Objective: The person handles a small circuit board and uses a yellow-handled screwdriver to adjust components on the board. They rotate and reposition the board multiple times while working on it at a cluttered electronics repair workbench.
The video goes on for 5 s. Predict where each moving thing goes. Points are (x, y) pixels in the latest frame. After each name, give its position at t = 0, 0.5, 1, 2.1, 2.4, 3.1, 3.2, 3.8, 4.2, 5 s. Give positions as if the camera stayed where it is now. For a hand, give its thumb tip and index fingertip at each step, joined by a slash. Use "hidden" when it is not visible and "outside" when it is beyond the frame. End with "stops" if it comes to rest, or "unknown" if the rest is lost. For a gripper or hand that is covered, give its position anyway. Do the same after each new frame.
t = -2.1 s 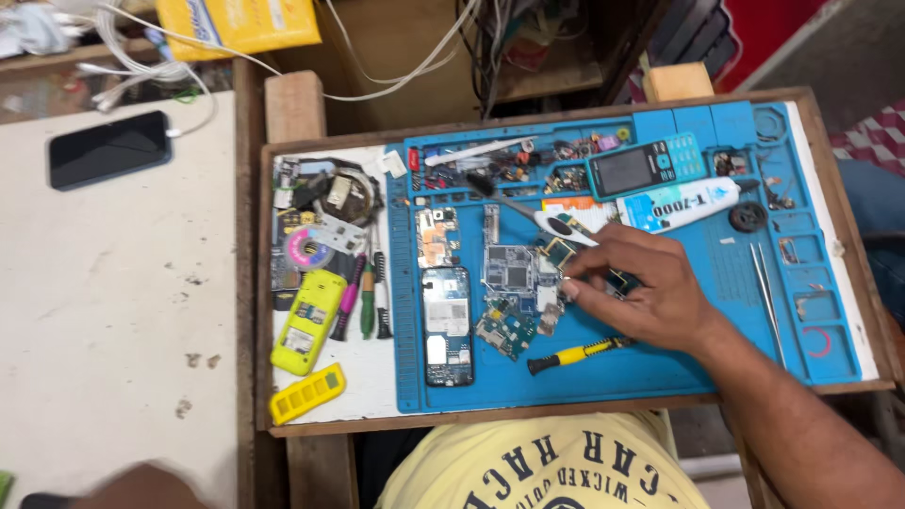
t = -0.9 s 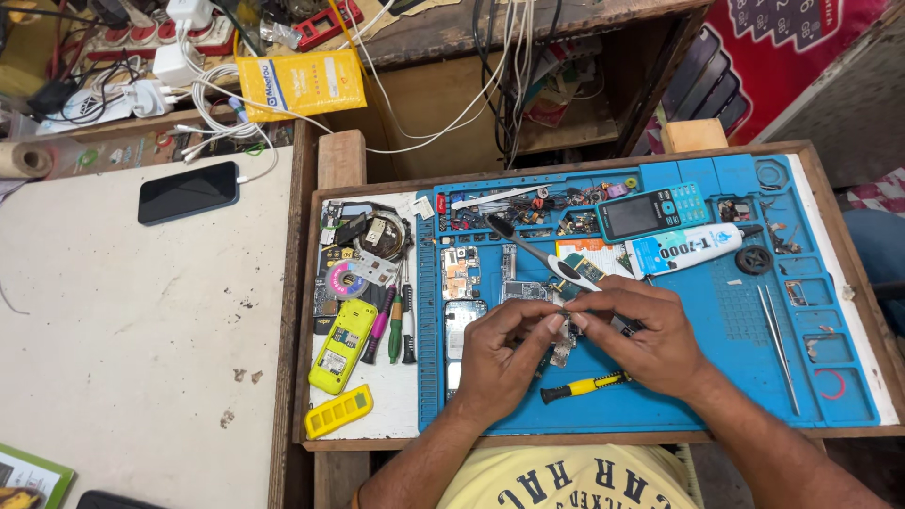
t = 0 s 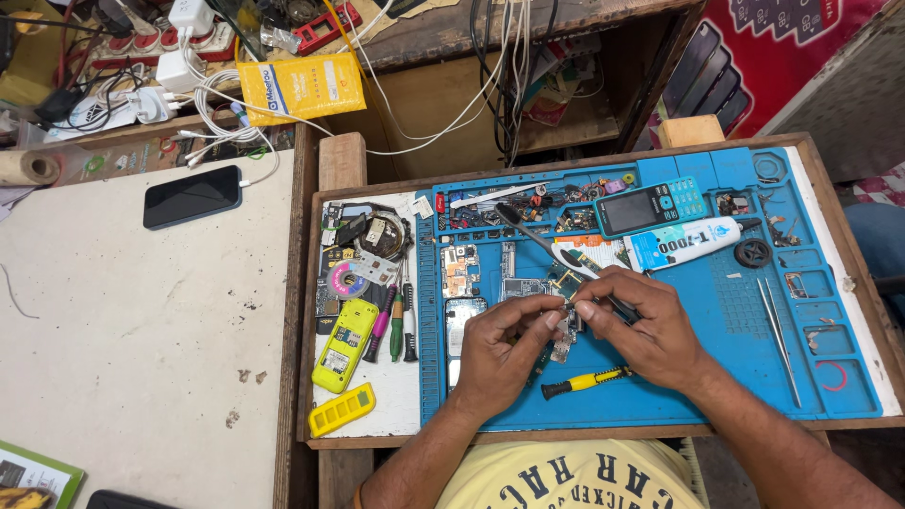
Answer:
black and white toothbrush: (566, 257) (556, 261) (551, 265) (549, 265) (549, 267) (551, 266) (550, 269) (558, 259) stops
left hand: (554, 321)/(560, 302) (552, 320)/(558, 312) (545, 321)/(552, 320) (551, 324)/(548, 314) (550, 325)/(549, 317) (547, 325)/(544, 320) (548, 326)/(545, 321) (538, 317)/(542, 311) (545, 315)/(552, 312) (540, 310)/(551, 314)
right hand: (583, 310)/(578, 303) (579, 316)/(574, 309) (573, 325)/(570, 316) (572, 324)/(571, 311) (571, 330)/(561, 302) (570, 329)/(565, 308) (569, 331)/(565, 310) (571, 322)/(568, 301) stops

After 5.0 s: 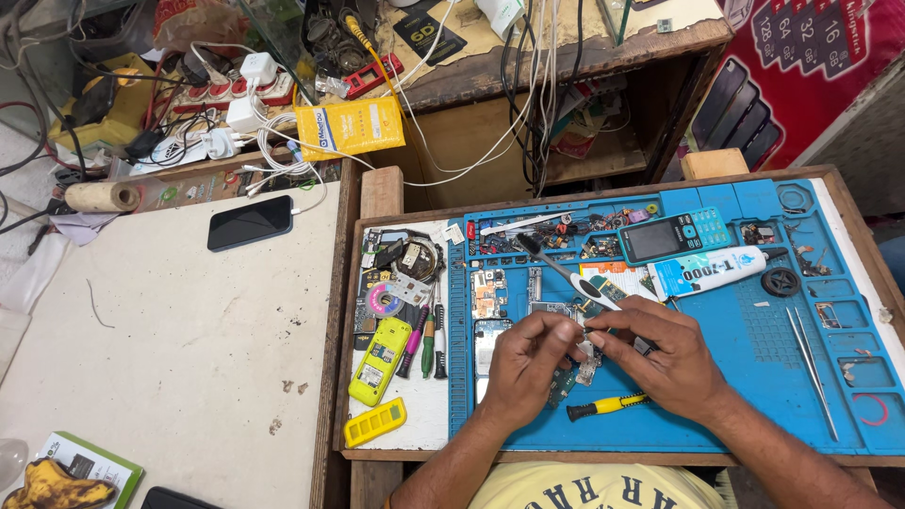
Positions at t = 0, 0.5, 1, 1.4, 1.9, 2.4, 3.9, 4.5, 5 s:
left hand: (567, 330)/(578, 335) (574, 335)/(578, 335) (569, 335)/(574, 340) (563, 327)/(567, 333) (573, 336)/(578, 320) (582, 342)/(581, 329) (575, 334)/(573, 340) (556, 321)/(566, 324) (577, 338)/(577, 330)

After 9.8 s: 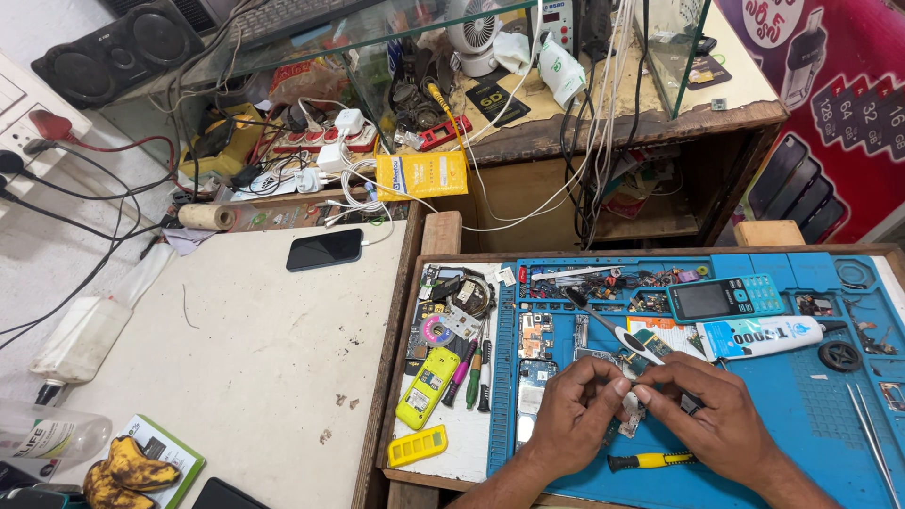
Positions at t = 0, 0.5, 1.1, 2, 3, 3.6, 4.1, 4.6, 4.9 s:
black and white toothbrush: (628, 338) (631, 337) (634, 336) (633, 338) (631, 338) (680, 311) (691, 313) (683, 319) (682, 316)
blue circuit board: (598, 356) (598, 356) (598, 356) (598, 356) (598, 356) (598, 356) (598, 356) (623, 368) (622, 378)
left hand: (623, 384)/(622, 386) (627, 387)/(624, 387) (628, 386)/(628, 382) (626, 385)/(623, 383) (624, 385)/(626, 388) (591, 360)/(595, 358) (584, 362)/(576, 340) (604, 392)/(571, 334) (606, 389)/(585, 338)
right hand: (645, 395)/(644, 384) (647, 394)/(646, 383) (649, 392)/(648, 379) (647, 398)/(642, 375) (645, 397)/(644, 378) (676, 365)/(676, 349) (675, 372)/(697, 352) (668, 396)/(693, 350) (664, 390)/(689, 342)

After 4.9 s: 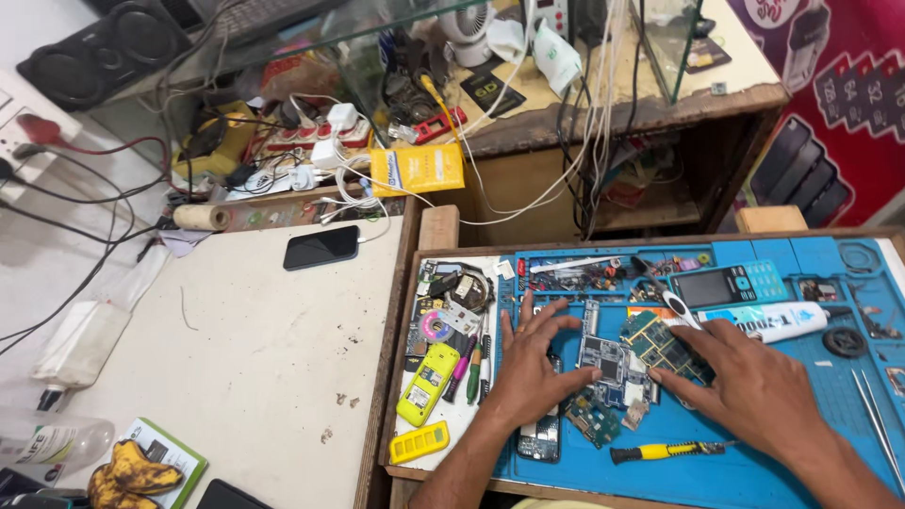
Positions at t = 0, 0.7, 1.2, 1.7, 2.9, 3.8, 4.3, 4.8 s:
black and white toothbrush: (676, 304) (643, 320) (623, 340) (634, 345) (650, 332) (638, 343) (622, 363) (671, 306)
blue circuit board: (612, 368) (540, 328) (565, 337) (551, 323) (572, 340) (567, 334) (541, 315) (572, 333)
left hand: (600, 379)/(579, 329) (518, 306)/(524, 295) (537, 318)/(553, 296) (526, 315)/(537, 287) (546, 320)/(572, 301) (539, 317)/(566, 296) (518, 312)/(536, 287) (555, 328)/(562, 298)
right hand: (659, 379)/(683, 330) (682, 376)/(662, 333) (657, 384)/(641, 338) (666, 382)/(653, 343) (670, 369)/(654, 327) (662, 375)/(642, 337) (653, 395)/(634, 359) (672, 362)/(666, 320)

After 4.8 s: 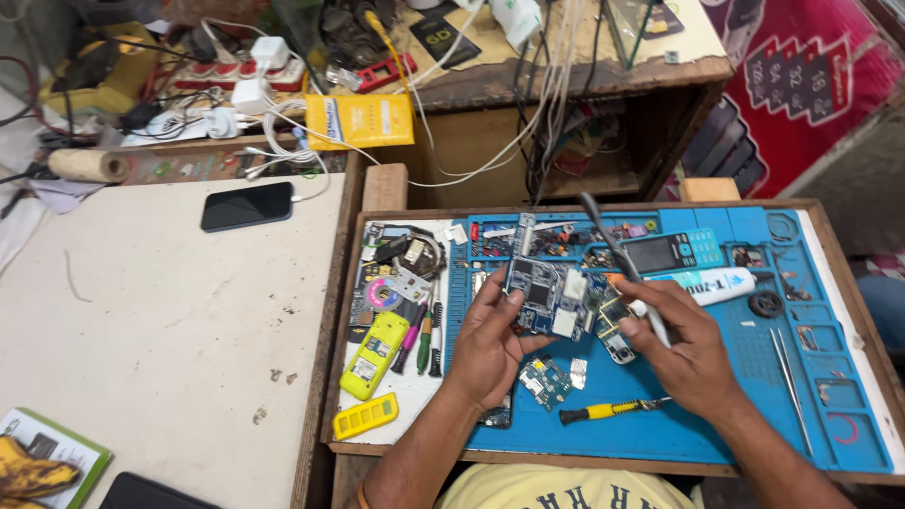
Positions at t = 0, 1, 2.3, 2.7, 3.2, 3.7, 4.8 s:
black and white toothbrush: (628, 271) (642, 328) hidden hidden hidden hidden hidden
blue circuit board: (549, 298) (567, 305) (578, 311) (578, 309) (598, 292) (594, 299) (591, 302)
left hand: (515, 295)/(522, 265) (538, 303)/(542, 284) (542, 308)/(551, 284) (541, 308)/(550, 285) (540, 312)/(542, 280) (554, 326)/(554, 306) (550, 318)/(545, 286)
right hand: (627, 326)/(622, 285) (619, 330)/(609, 330) (623, 331)/(618, 341) (624, 331)/(622, 345) (647, 308)/(634, 318) (643, 311)/(630, 321) (632, 319)/(636, 341)

